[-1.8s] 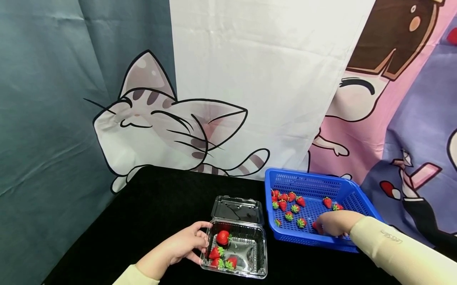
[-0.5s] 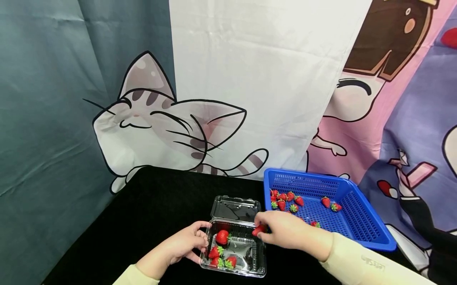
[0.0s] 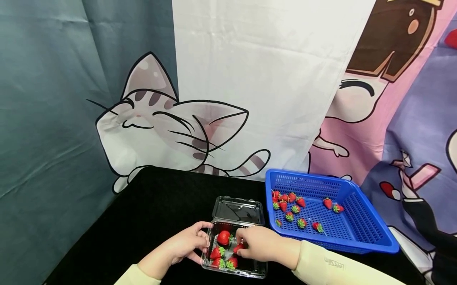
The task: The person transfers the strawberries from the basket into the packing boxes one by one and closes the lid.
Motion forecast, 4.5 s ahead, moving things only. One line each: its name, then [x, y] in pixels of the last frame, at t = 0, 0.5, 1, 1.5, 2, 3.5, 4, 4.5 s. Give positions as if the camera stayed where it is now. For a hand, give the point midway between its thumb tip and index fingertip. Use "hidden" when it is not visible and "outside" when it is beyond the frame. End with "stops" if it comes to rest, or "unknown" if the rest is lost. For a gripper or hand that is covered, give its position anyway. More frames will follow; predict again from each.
red strawberry with green leaves: [238, 249] [230, 253] stops
right hand: [238, 251] [231, 255] [227, 255] [229, 244] [249, 221] unknown

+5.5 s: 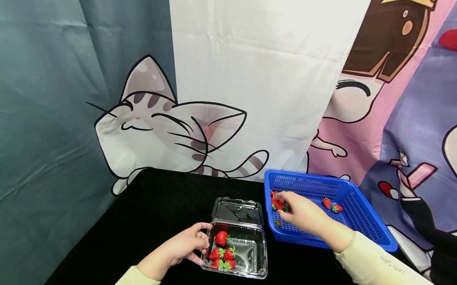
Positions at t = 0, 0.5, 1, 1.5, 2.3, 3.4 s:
red strawberry with green leaves: [280, 204] [247, 225] [236, 238] [233, 240] [228, 242] [229, 241]
right hand: [277, 208] [245, 230] [235, 243] [232, 244] [229, 239] [274, 182]

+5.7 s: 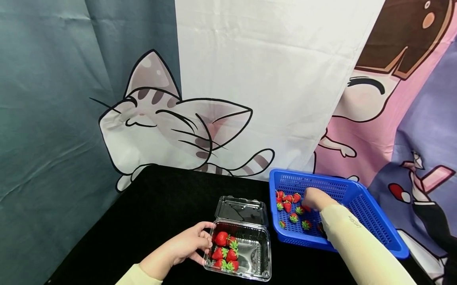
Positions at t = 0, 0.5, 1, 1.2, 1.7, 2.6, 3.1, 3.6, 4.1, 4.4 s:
red strawberry with green leaves: [306, 207] [304, 195] [294, 200] [289, 202] [274, 208] [246, 258] [242, 266] stops
right hand: [307, 205] [304, 197] [302, 186] [297, 185] [270, 211] [243, 266] [241, 269] [242, 262] [256, 234] [275, 220]

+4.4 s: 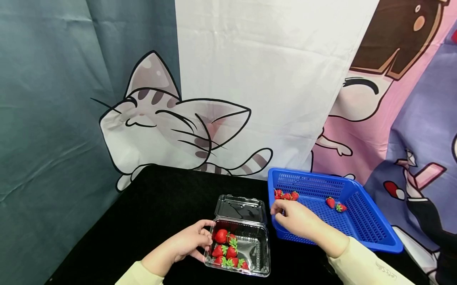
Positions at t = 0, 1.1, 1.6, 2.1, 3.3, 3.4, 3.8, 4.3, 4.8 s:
red strawberry with green leaves: [281, 222] [281, 222] hidden hidden [273, 209] [270, 212] [253, 233] [244, 250] [242, 253]
right hand: [274, 217] [283, 222] unknown

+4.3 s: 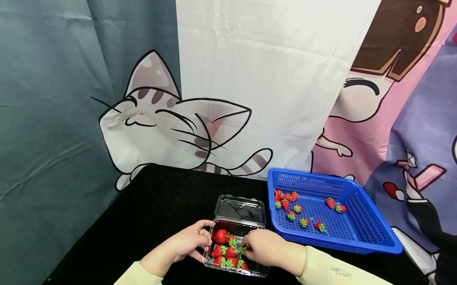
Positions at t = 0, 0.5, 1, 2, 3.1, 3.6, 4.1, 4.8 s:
red strawberry with green leaves: [320, 226] [320, 226] [320, 226] [320, 226] [320, 226] hidden hidden [304, 193]
right hand: [244, 255] [242, 258] [242, 251] [297, 209] [318, 224] unknown

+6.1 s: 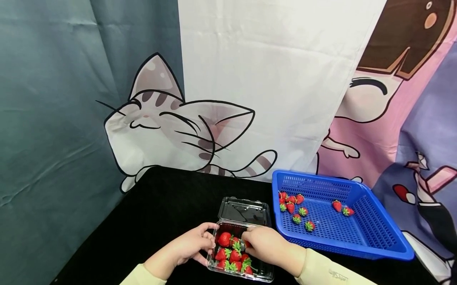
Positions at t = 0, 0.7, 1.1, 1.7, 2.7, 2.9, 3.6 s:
right hand: [246, 250] [242, 251] [241, 242] [270, 220] unknown

